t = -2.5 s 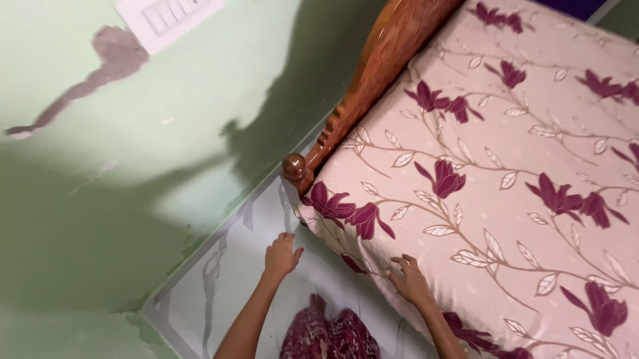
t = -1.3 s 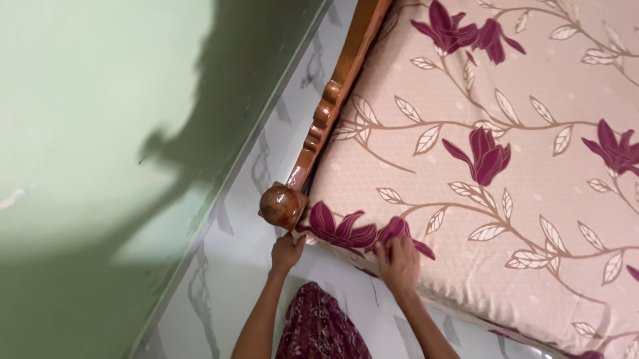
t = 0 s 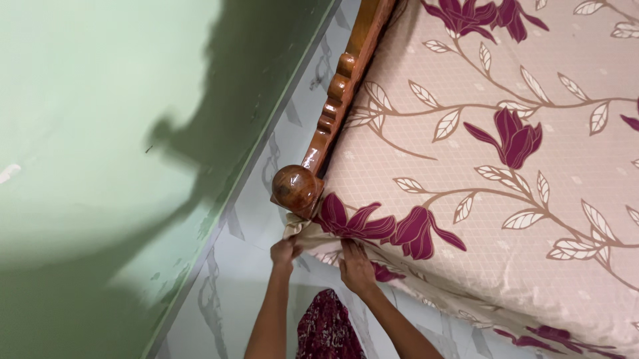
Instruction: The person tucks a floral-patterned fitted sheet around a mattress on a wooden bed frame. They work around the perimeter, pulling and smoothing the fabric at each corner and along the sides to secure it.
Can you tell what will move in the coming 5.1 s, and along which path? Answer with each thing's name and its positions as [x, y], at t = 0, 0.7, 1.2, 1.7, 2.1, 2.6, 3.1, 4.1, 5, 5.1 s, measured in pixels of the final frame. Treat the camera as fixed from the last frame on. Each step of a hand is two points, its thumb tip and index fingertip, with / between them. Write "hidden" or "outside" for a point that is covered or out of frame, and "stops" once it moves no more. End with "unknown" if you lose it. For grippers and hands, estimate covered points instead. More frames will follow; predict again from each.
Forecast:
floral-patterned bed sheet: [494, 165] [480, 162] [485, 163] [493, 163] [491, 157] [485, 160] [481, 158] [470, 168] [478, 175] [489, 177]
left hand: [296, 231]/[296, 234] [287, 258]/[284, 253] [324, 255]/[335, 253] [313, 218]/[314, 218] [286, 242]/[281, 251] [319, 219]/[325, 213] [318, 217]/[320, 212] [311, 237]/[310, 235] [311, 221]/[316, 213] [309, 218]/[321, 210]
right hand: [342, 261]/[344, 237] [344, 277]/[344, 266] [349, 262]/[356, 255] [348, 283]/[351, 285] [346, 269]/[344, 259] [339, 252]/[336, 236] [338, 244]/[341, 227] [342, 247]/[341, 238] [330, 233]/[336, 226] [331, 250]/[338, 244]

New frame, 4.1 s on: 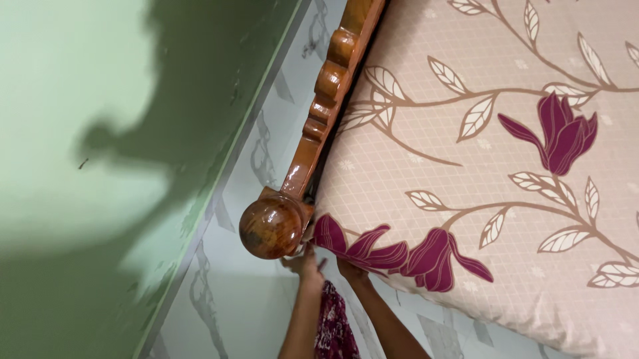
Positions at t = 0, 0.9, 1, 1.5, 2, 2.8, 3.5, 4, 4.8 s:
floral-patterned bed sheet: [494, 160] [503, 167] [517, 171] [557, 184] [536, 193] [523, 189] [500, 178] [508, 182] [573, 179]
left hand: [306, 239]/[305, 235] [306, 222]/[311, 211] [304, 221]/[317, 210] [328, 251]/[341, 248] [394, 272]/[417, 273] [406, 260]/[417, 256] [364, 264]/[386, 262] [340, 247]/[362, 234] [403, 295]/[413, 301]
right hand: [341, 249]/[340, 239] [328, 233]/[334, 223] [329, 252]/[336, 244] [488, 320]/[472, 315] [469, 301]/[459, 304] [437, 291]/[442, 280] [465, 272]/[450, 257] [438, 273]/[451, 260] outside/[476, 358]

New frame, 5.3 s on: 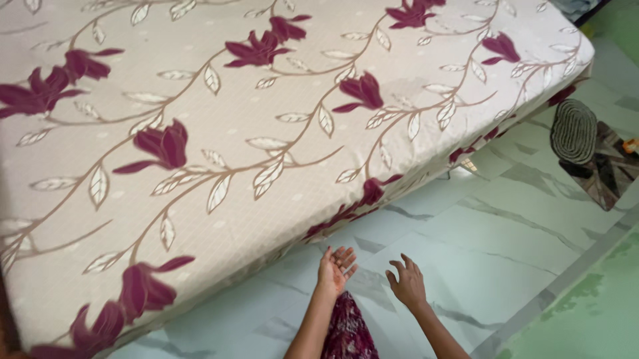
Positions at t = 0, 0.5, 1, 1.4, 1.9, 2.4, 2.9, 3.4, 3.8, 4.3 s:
floral-patterned bed sheet: [260, 130] [285, 119] [296, 108] [292, 118] [295, 118] [291, 134] [278, 158] [275, 155] [285, 161] [281, 158]
left hand: [330, 246]/[343, 248] [343, 225]/[351, 226] [364, 219]/[372, 220] [350, 220]/[350, 219] [335, 218]/[337, 221] [330, 235]/[337, 228] [320, 238]/[321, 232] [311, 231]/[317, 213] [320, 246]/[324, 236] [315, 242]/[317, 230]
right hand: [386, 271]/[391, 260] [412, 180]/[421, 181] [420, 174]/[419, 178] [414, 175]/[410, 179] [392, 184]/[393, 195] [383, 215]/[380, 212] [366, 231]/[361, 218] [357, 221]/[358, 213] [358, 214]/[356, 209] [365, 226]/[360, 214]

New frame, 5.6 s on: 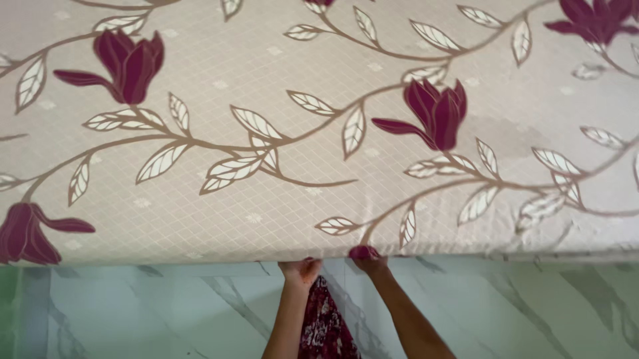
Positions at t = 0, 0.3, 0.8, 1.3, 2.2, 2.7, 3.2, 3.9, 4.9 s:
floral-patterned bed sheet: [319, 130] [341, 111] [433, 91] [483, 72] [511, 112] [494, 122] [491, 122] [467, 123] [479, 128]
left hand: [281, 241]/[301, 242] [352, 269]/[361, 274] [447, 234]/[438, 206] [518, 143]/[486, 114] [606, 280]/[599, 277] [502, 239]/[512, 231] [475, 237]/[478, 226] [476, 227]/[478, 225] [456, 239]/[455, 229]
right hand: [350, 243]/[358, 237] [362, 279]/[368, 256] [496, 347]/[506, 330] [626, 308]/[623, 297] outside outside [549, 261]/[546, 242] [513, 229]/[514, 219] [503, 267]/[493, 245]

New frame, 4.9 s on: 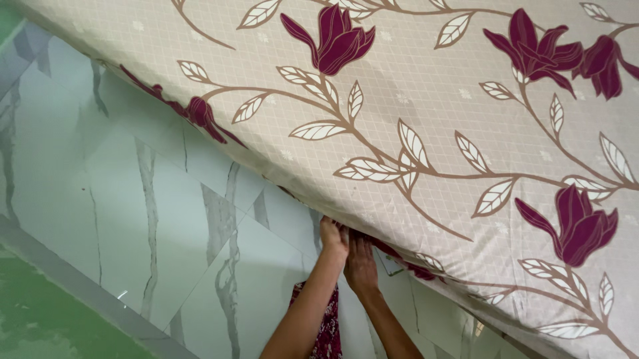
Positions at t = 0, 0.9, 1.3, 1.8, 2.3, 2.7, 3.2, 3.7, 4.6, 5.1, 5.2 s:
floral-patterned bed sheet: [409, 125] [405, 108] [406, 109] [405, 102] [404, 127] [427, 131] [479, 138] [499, 147] [463, 173] [474, 188] [484, 189]
left hand: [329, 209]/[337, 205] [304, 202]/[328, 206] [295, 184]/[324, 176] [281, 191]/[314, 193] [318, 220]/[336, 226] [396, 265]/[404, 274] [521, 346]/[525, 357] outside [553, 329]/[562, 324] [523, 321]/[533, 322] [512, 322]/[520, 325]
right hand: [349, 255]/[351, 228] [361, 216]/[365, 202] [359, 230]/[361, 218] [356, 218]/[362, 207] [365, 269]/[380, 253] [434, 339]/[441, 330] outside outside [584, 336]/[562, 316] outside/[547, 347] outside/[531, 356]

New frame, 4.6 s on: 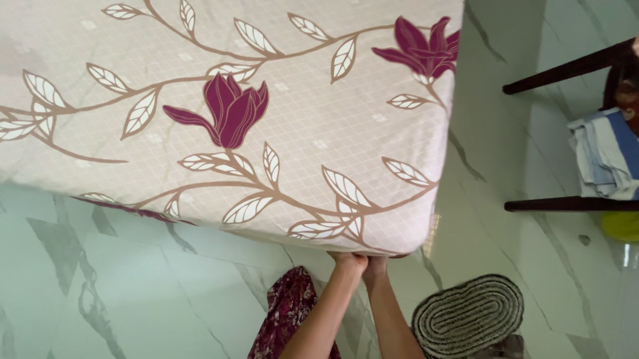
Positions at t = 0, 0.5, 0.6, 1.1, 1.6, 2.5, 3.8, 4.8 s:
floral-patterned bed sheet: [230, 115] [253, 126] [259, 123] [274, 115] [283, 127] [276, 121] [292, 108] [287, 101]
left hand: [333, 230]/[348, 222] [329, 233]/[341, 232] [321, 239]/[332, 239] [258, 229]/[273, 214] [271, 227]/[281, 224] [295, 231]/[304, 224] [214, 225]/[217, 223] [167, 208]/[186, 199]
right hand: [382, 226]/[368, 216] [363, 259]/[356, 249] [342, 272]/[337, 263] [301, 258]/[306, 239] [312, 246]/[312, 235] [334, 263]/[335, 249] [272, 234]/[271, 219] [217, 257]/[211, 237]

